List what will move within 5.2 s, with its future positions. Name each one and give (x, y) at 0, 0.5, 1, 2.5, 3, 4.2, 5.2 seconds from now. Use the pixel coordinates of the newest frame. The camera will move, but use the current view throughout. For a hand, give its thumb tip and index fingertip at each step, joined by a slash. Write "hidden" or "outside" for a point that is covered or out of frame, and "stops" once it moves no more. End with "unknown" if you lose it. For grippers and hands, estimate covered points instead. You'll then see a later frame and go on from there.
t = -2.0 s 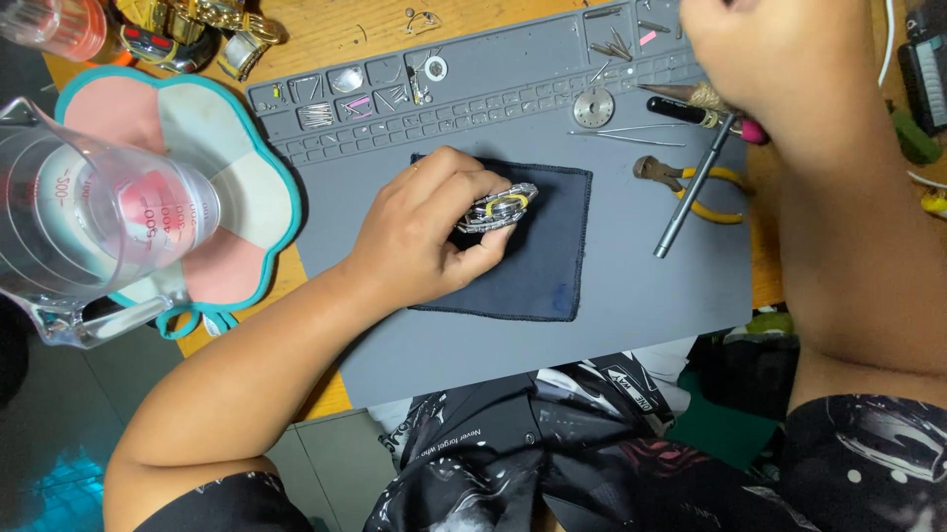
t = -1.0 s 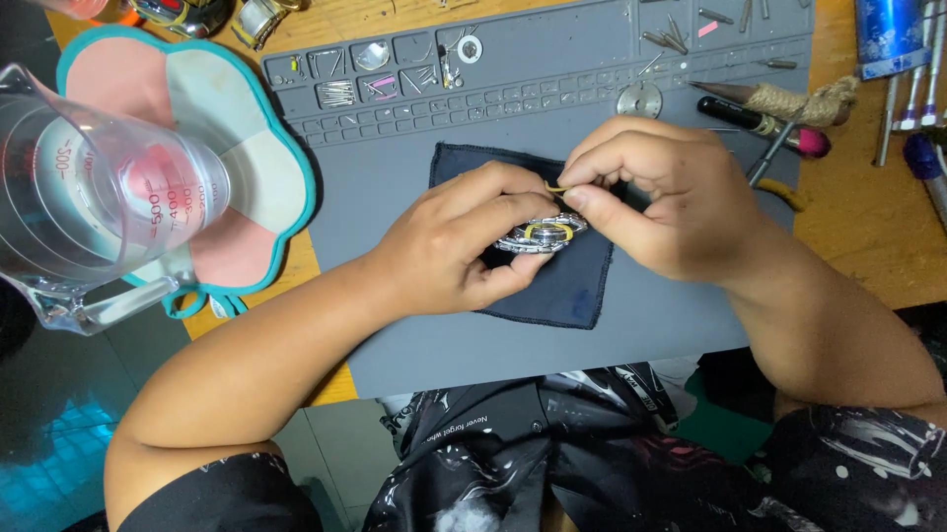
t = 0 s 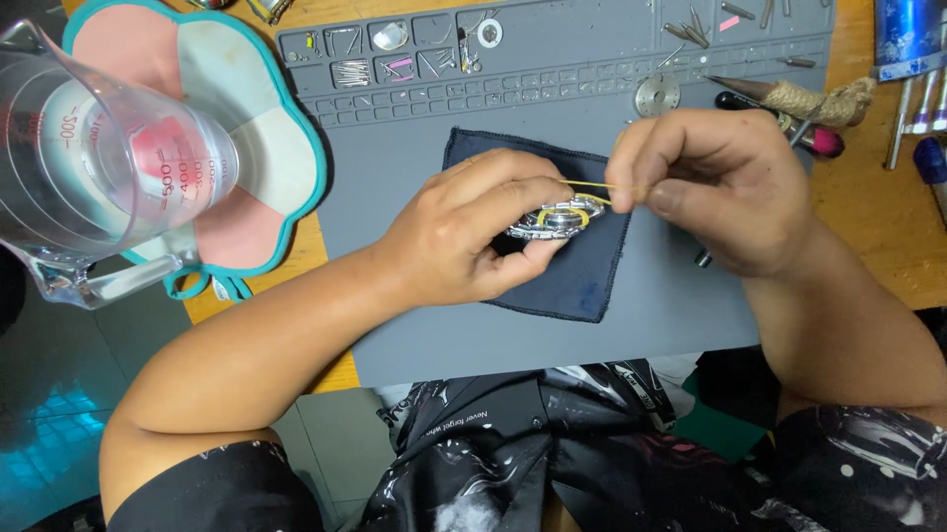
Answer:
silver metal wristwatch with yellow bands: (555, 219) (543, 207) (530, 180) (548, 188) (551, 191) (522, 168) (509, 140)
thin yellow rubber band: (589, 188) (587, 189) (550, 202) (572, 192) (564, 215) (558, 182) (554, 186)
left hand: (557, 226)/(567, 191) (555, 209)/(556, 180) (543, 193)/(537, 158) (559, 210)/(564, 163) (549, 221)/(553, 158) (537, 182)/(536, 137) (527, 157)/(519, 113)
right hand: (649, 195)/(645, 204) (651, 238)/(630, 239) (561, 267)/(555, 247) (567, 262)/(545, 199) (568, 271)/(550, 231) (576, 224)/(550, 233) (589, 261)/(573, 256)

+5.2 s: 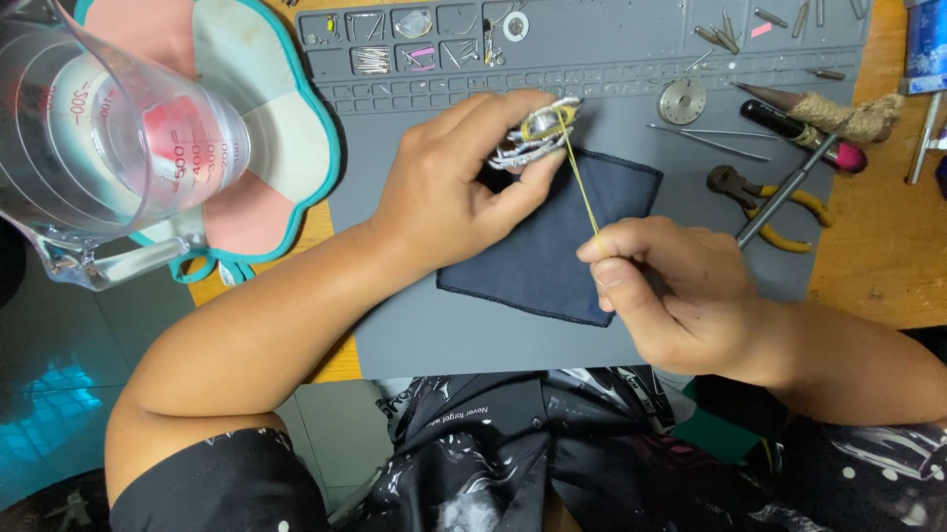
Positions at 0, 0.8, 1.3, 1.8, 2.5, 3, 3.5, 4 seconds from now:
silver metal wristwatch with yellow bands: (537, 133) (565, 186) (566, 194) (556, 179) (530, 121) (544, 113) (552, 108) (554, 120)
thin yellow rubber band: (580, 183) (562, 229) (573, 229) (570, 213) (579, 183) (589, 183) (577, 178) (570, 187)
left hand: (554, 152)/(550, 105) (573, 213)/(561, 170) (571, 223)/(548, 180) (563, 202)/(550, 158) (552, 149)/(541, 106) (559, 145)/(557, 110) (545, 134)/(559, 115) (545, 138)/(565, 123)
right hand: (612, 262)/(595, 256) (577, 259)/(560, 263) (588, 255)/(572, 250) (591, 258)/(583, 248) (620, 217)/(607, 238) (614, 197)/(582, 180) (592, 199)/(603, 225) (578, 206)/(594, 233)

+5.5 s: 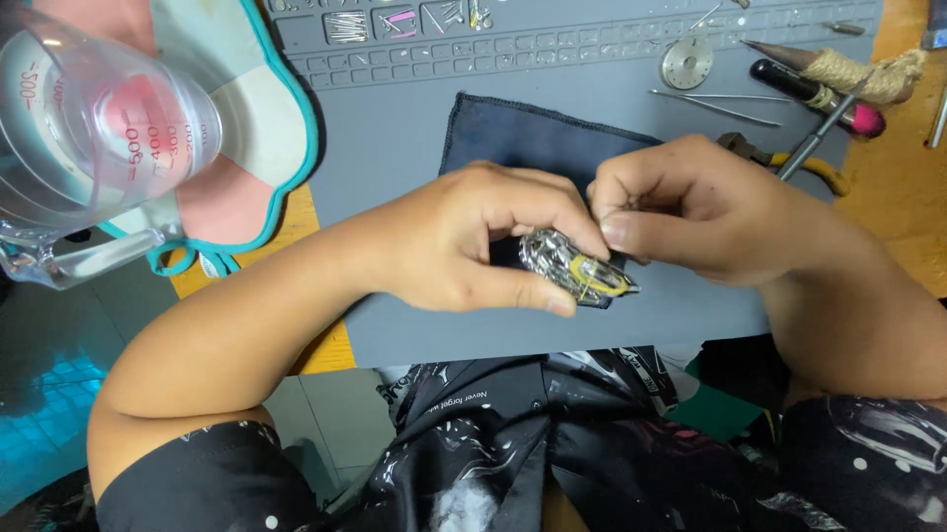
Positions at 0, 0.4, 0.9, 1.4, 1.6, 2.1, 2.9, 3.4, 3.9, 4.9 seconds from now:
silver metal wristwatch with yellow bands: (577, 269) (592, 264) (593, 239) (592, 242) (608, 243) (605, 243) (589, 251) (567, 223) (576, 204) (558, 133)
thin yellow rubber band: (583, 288) (601, 269) (600, 233) (598, 223) (611, 226) (610, 229) (599, 223) (565, 238) (583, 221) (575, 179)
left hand: (567, 310)/(600, 256) (590, 298)/(597, 249) (592, 273)/(605, 216) (589, 277)/(592, 226) (582, 257)/(588, 239) (563, 260)/(587, 235) (589, 301)/(570, 234) (577, 272)/(539, 205) (571, 254)/(556, 187) (557, 161)/(567, 117)
right hand: (604, 228)/(630, 252) (619, 229)/(612, 252) (622, 193)/(618, 220) (625, 198)/(623, 225) (628, 213)/(620, 239) (618, 251)/(611, 232) (629, 200)/(616, 224) (590, 242)/(583, 239) (594, 210)/(595, 220) (592, 208)/(574, 208)

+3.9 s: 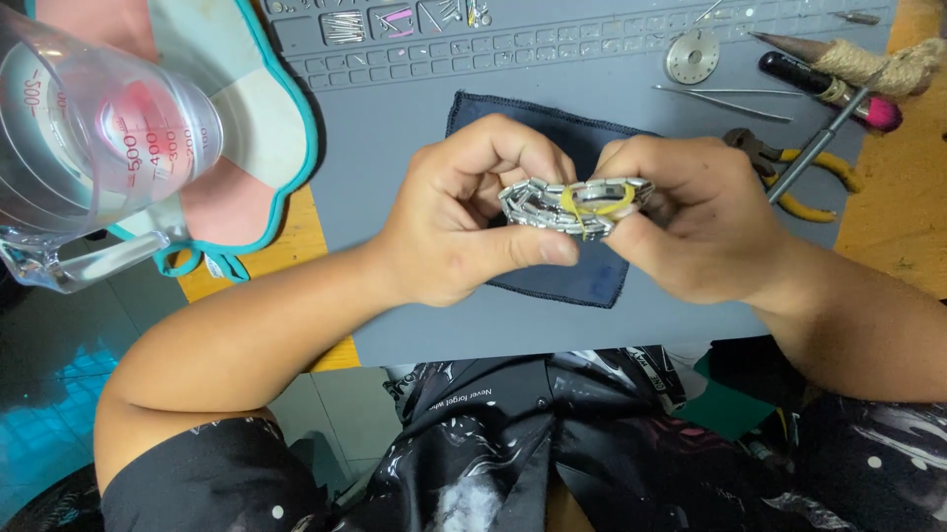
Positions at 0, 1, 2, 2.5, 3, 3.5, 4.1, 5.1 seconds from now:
silver metal wristwatch with yellow bands: (576, 204) (557, 131) (565, 161) (566, 214) stops
thin yellow rubber band: (583, 222) (575, 177) (617, 152) (596, 210) (594, 221) (598, 222) (599, 220) (611, 216)
left hand: (570, 256)/(554, 187) (556, 161)/(567, 114) (574, 199)/(572, 137) (581, 262)/(572, 180) (584, 261)/(581, 184) (580, 269)/(573, 182) (584, 268)/(579, 176) (571, 244)/(579, 183)
right hand: (596, 209)/(596, 220) (593, 207)/(575, 207) (664, 188)/(634, 190) (646, 233)/(619, 230) (629, 255)/(611, 241) (599, 251)/(630, 247) (597, 238)/(638, 240) (602, 233)/(617, 232)

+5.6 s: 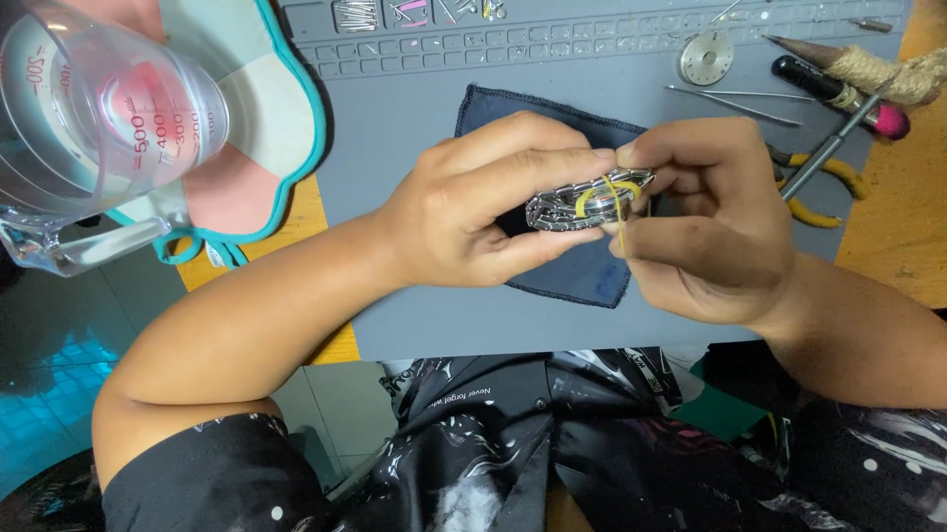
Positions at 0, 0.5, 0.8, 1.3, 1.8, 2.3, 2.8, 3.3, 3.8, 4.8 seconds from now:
silver metal wristwatch with yellow bands: (589, 201) (588, 203) (589, 202) (582, 181) (567, 148) (558, 121) (546, 103) (571, 125) (557, 117) (572, 128)
thin yellow rubber band: (617, 208) (623, 209) (629, 214) (610, 208) (583, 199) (575, 179) (572, 171) (597, 178) (579, 170) (572, 168)
left hand: (587, 228)/(604, 158) (583, 230)/(608, 159) (590, 235)/(598, 173) (580, 202)/(580, 147) (569, 176)/(564, 119) (566, 145)/(554, 93) (558, 133)/(551, 68) (577, 155)/(574, 100) (569, 152)/(565, 90) (566, 145)/(592, 118)
right hand: (619, 243)/(637, 163) (613, 215)/(629, 219) (614, 214)/(629, 223) (604, 273)/(607, 251) (590, 250)/(571, 255) (584, 240)/(570, 234) (592, 242)/(579, 230) (613, 228)/(609, 270) (589, 218)/(585, 243) (579, 194)/(611, 221)

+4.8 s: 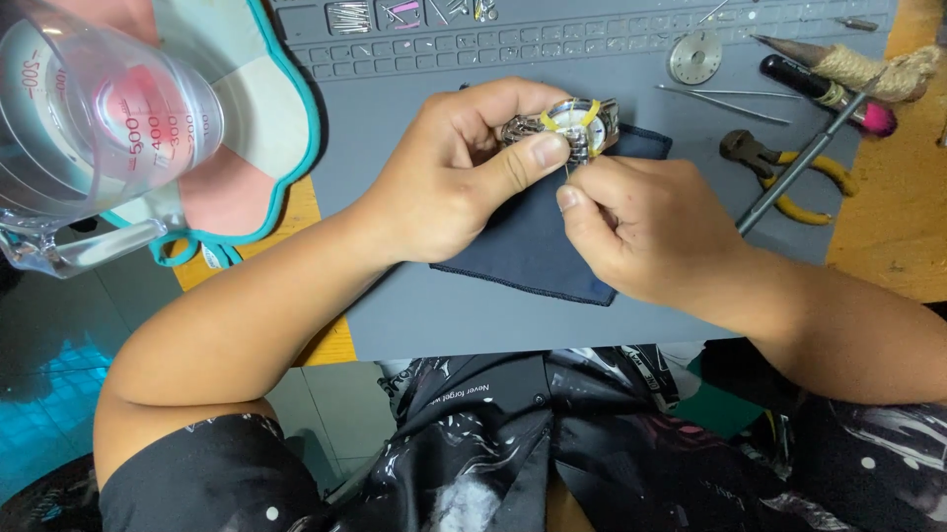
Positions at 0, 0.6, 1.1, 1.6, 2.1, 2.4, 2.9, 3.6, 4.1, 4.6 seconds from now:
silver metal wristwatch with yellow bands: (565, 129) (580, 135) (576, 159) (574, 150) (564, 125) (559, 123) (558, 149) (565, 165) (573, 181) (563, 138)
thin yellow rubber band: (567, 168) hidden hidden hidden (578, 157) (577, 156) (585, 179) (602, 173) (622, 223) (608, 150)
left hand: (559, 145)/(585, 118) (551, 129)/(579, 159) (528, 148)/(586, 158) (531, 126)/(596, 153) (530, 89)/(569, 173) (524, 88)/(590, 160) (542, 98)/(521, 203) (554, 115)/(557, 206) (567, 129)/(549, 213) (539, 95)/(524, 200)
right hand: (574, 194)/(606, 220) (580, 188)/(611, 222) (596, 190)/(585, 201) (612, 173)/(633, 204) (606, 151)/(621, 178) (606, 149)/(623, 177) (609, 169)/(640, 190) (615, 160)/(640, 179) (621, 154)/(634, 173) (653, 126)/(654, 159)

